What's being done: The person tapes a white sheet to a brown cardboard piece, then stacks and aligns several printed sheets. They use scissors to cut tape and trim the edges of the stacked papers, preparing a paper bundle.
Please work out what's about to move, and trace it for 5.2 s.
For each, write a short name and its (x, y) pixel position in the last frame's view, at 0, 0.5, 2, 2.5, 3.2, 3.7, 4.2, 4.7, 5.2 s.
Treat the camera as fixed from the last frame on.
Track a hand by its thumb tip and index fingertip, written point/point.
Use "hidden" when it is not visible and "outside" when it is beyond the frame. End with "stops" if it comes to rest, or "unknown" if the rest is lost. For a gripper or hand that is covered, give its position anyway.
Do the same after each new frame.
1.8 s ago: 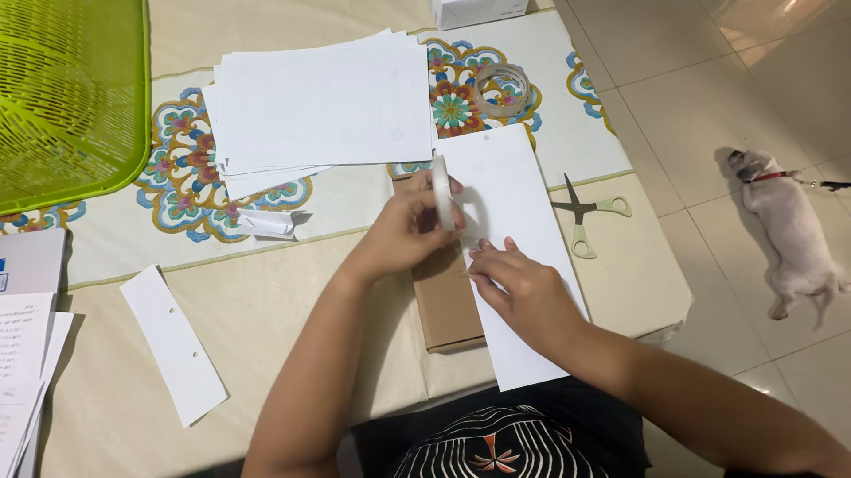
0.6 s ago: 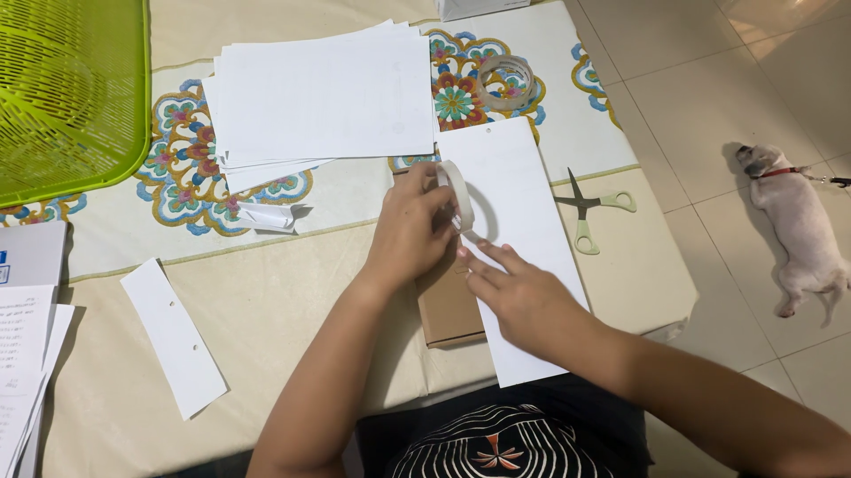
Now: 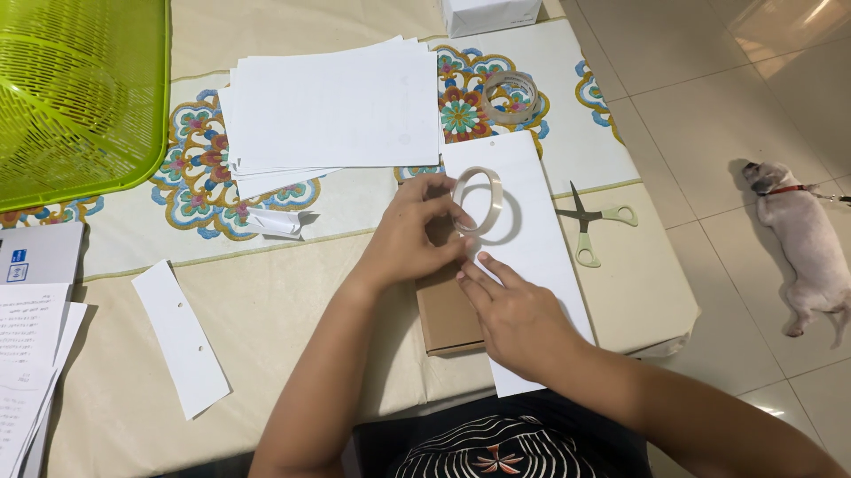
roll of clear tape: (477, 200) (502, 214) (460, 181) (464, 184) (456, 182) (454, 176) (456, 185) (453, 148) (474, 169)
scissors with pale green handles: (588, 222) (588, 222) (588, 222) (588, 222) (588, 222) (605, 255) (485, 273) (477, 274) (533, 235)
left hand: (469, 244)/(463, 220) (485, 240)/(492, 232) (465, 215)/(463, 202) (460, 222)/(456, 198) (463, 211)/(450, 208) (458, 204)/(452, 205) (463, 212)/(466, 213) (461, 188)/(454, 183) (452, 203)/(453, 188)
right hand: (487, 313)/(465, 274) (495, 318)/(473, 279) (500, 309)/(468, 278) (503, 314)/(465, 276) (580, 250)/(600, 224) (634, 266)/(619, 236) (480, 296)/(468, 240) (482, 302)/(457, 238) (561, 252)/(533, 218)

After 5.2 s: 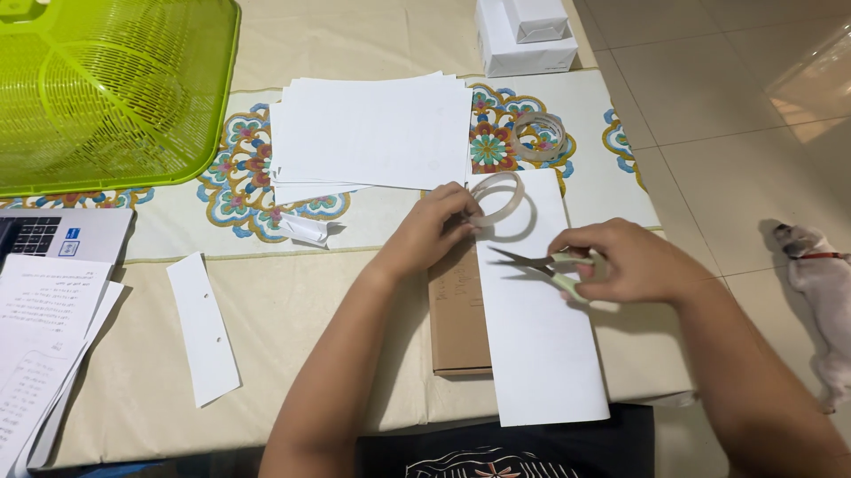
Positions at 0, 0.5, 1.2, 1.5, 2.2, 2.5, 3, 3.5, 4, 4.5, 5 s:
roll of clear tape: (496, 199) (487, 196) (479, 190) (476, 189) (402, 150) (404, 203) (359, 262) (314, 323) (316, 321) (314, 325) (314, 328)
scissors with pale green handles: (548, 267) (534, 242) (517, 229) (517, 230) (500, 264) (490, 256) (413, 279) (347, 301) (340, 292) stops
left hand: (473, 230)/(475, 216) (465, 228)/(474, 217) (466, 226)/(479, 209) (468, 225)/(477, 211) (430, 188)/(425, 174) (431, 237)/(429, 222) (362, 299)/(361, 288) (323, 351)/(332, 346) (327, 350)/(335, 342) (316, 345)/(311, 319) (397, 234)/(402, 228)
right hand: (577, 287)/(551, 251) (564, 268)/(552, 236) (546, 244)/(526, 230) (549, 242)/(526, 224) (500, 297)/(482, 249) (485, 288)/(476, 236) (452, 291)/(439, 247) (388, 292)/(381, 278) (374, 325)/(339, 304) (379, 319)/(335, 295) (456, 186)/(448, 174)

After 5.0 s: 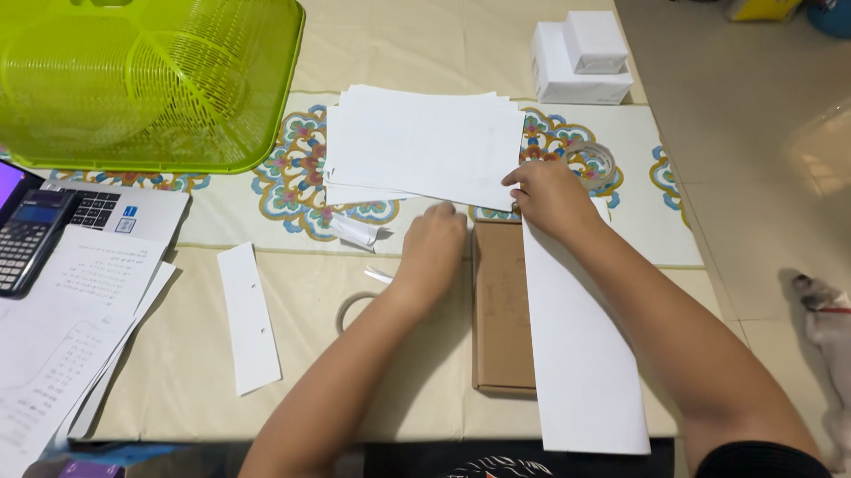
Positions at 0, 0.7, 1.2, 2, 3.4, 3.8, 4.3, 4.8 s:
white hole-punched sheet with torn corner: (428, 149) (434, 142) (508, 267) (473, 311) (475, 301) stops
left hand: (450, 236)/(456, 231) (448, 186)/(458, 169) (409, 260)/(435, 251) (393, 305)/(372, 269) (491, 429)/(531, 344) (482, 406)/(511, 352) (485, 417)/(515, 360) (490, 418)/(516, 362)
right hand: (515, 195)/(507, 183) (494, 169)/(493, 165) (660, 199)/(620, 175) (564, 345)/(570, 298) (526, 318)/(524, 261) stops

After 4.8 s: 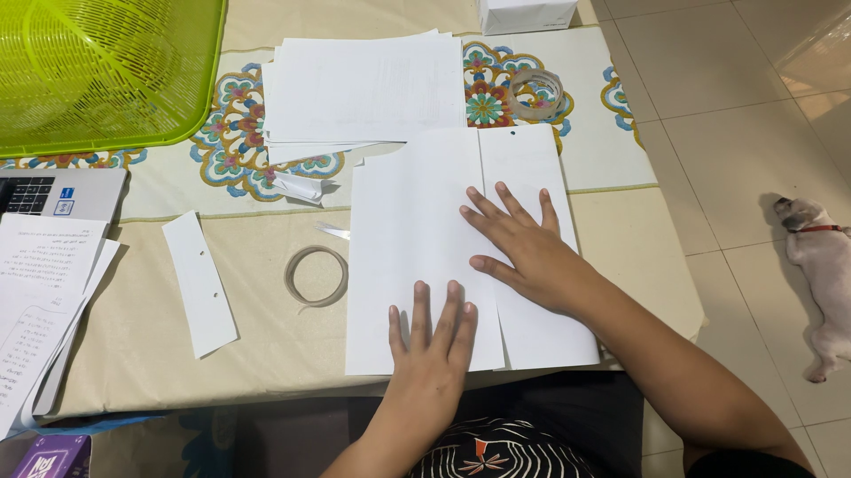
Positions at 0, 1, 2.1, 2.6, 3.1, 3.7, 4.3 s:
roll of clear tape: (316, 276) (316, 276) (316, 276) (316, 276) (316, 276) (308, 234) (448, 200)
left hand: (445, 361)/(464, 305) (470, 389)/(474, 307) (471, 258)/(462, 209) (466, 254)/(465, 213) (436, 255)/(435, 227) (320, 247)/(318, 245) (475, 249)/(476, 219)
right hand: (471, 262)/(463, 210) (472, 267)/(470, 209) (477, 276)/(469, 202) (479, 286)/(463, 203) (473, 281)/(471, 211) (435, 286)/(417, 250) (491, 241)/(491, 204)

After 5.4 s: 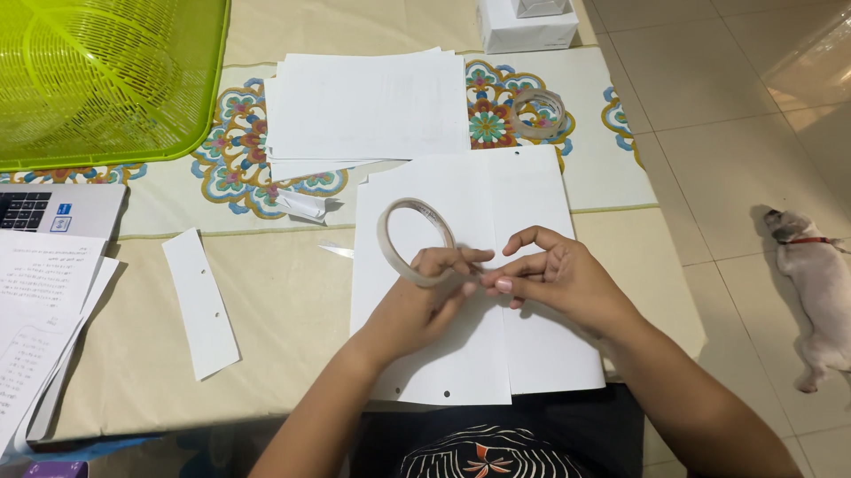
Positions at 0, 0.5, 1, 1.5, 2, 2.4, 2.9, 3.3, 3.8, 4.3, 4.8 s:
roll of clear tape: (418, 242) (417, 266) (434, 265) (421, 253) (415, 250) (413, 250) (412, 245) (412, 246) (413, 244) (423, 219) (455, 184)
left hand: (465, 289)/(466, 279) (466, 276)/(448, 255) (476, 287)/(450, 247) (469, 272)/(438, 237) (463, 268)/(431, 233) (465, 267)/(430, 233) (466, 266)/(430, 228) (466, 267)/(430, 229) (466, 268)/(431, 228) (464, 237)/(452, 217) (494, 220)/(488, 215)
right hand: (500, 280)/(504, 258) (506, 260)/(506, 227) (484, 275)/(481, 221) (483, 273)/(483, 220) (480, 268)/(478, 215) (483, 275)/(479, 220) (480, 278)/(476, 218) (478, 279)/(476, 219) (477, 283)/(475, 217) (476, 290)/(476, 215) (477, 293)/(517, 181)

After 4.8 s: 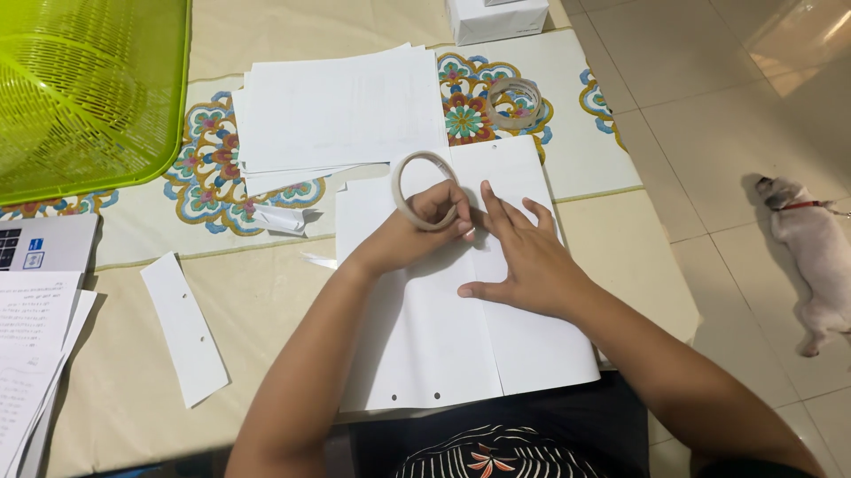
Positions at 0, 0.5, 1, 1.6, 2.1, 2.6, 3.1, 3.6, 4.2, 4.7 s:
roll of clear tape: (425, 191) (436, 191) (436, 194) (446, 185) (463, 184) (465, 200) (487, 217) (490, 206) (489, 197) (498, 211)
left hand: (470, 224)/(463, 219) (467, 232)/(466, 226) (469, 232)/(467, 226) (475, 222)/(471, 215) (469, 222)/(473, 208) (469, 231)/(474, 219) (473, 235)/(483, 223) (466, 237)/(470, 218) (470, 234)/(475, 221) (496, 244)/(497, 223)
right hand: (459, 298)/(490, 182) (477, 254)/(478, 245) (478, 255)/(473, 244) (481, 260)/(483, 250) (481, 270)/(488, 264) (484, 278)/(483, 270) (492, 293)/(476, 273) (491, 300)/(475, 273) (496, 292)/(474, 271) (492, 289)/(478, 281)

